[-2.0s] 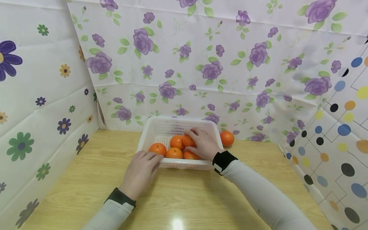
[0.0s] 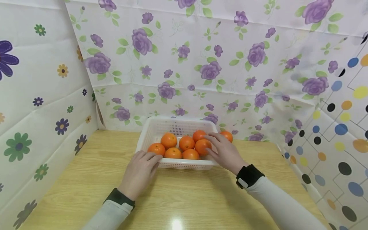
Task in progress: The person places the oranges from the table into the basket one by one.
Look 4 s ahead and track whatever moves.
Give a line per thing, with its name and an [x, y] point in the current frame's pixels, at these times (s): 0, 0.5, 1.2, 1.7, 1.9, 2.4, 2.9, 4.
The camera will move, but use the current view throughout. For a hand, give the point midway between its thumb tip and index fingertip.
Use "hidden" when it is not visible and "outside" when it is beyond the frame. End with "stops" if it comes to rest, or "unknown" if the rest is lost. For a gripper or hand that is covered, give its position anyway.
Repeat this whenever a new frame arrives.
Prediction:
right hand: [203, 143] [210, 143] [217, 140] [220, 140] [220, 140] [220, 140] [219, 140] [217, 138]

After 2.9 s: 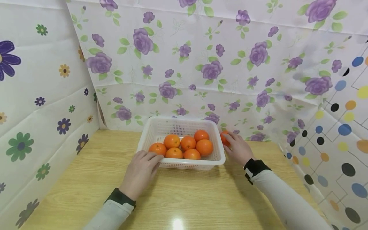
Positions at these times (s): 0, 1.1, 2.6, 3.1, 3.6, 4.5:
orange: [227, 138] [226, 139] [227, 142] [227, 144] [228, 146] [230, 147]

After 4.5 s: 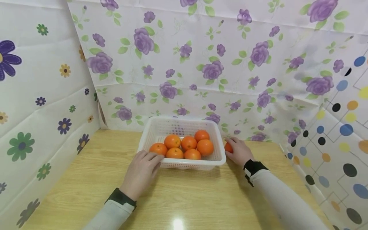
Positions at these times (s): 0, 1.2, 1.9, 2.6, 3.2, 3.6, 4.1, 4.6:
orange: [231, 147] [233, 148] [227, 149] [223, 151] [219, 148] [212, 146] [201, 141] [190, 138]
right hand: [222, 144] [224, 145] [217, 147] [213, 151] [209, 148] [202, 146] [192, 141] [180, 138]

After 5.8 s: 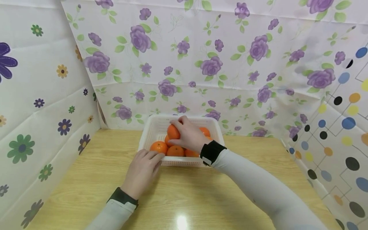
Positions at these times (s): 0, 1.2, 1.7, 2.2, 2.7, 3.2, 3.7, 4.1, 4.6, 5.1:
orange: [175, 132] [163, 130] [162, 131] [160, 133] [159, 133] [158, 133] [159, 130] [162, 133] stops
right hand: [168, 132] [158, 131] [156, 132] [154, 134] [154, 133] [153, 132] [155, 134] [159, 133] [173, 132] [183, 136]

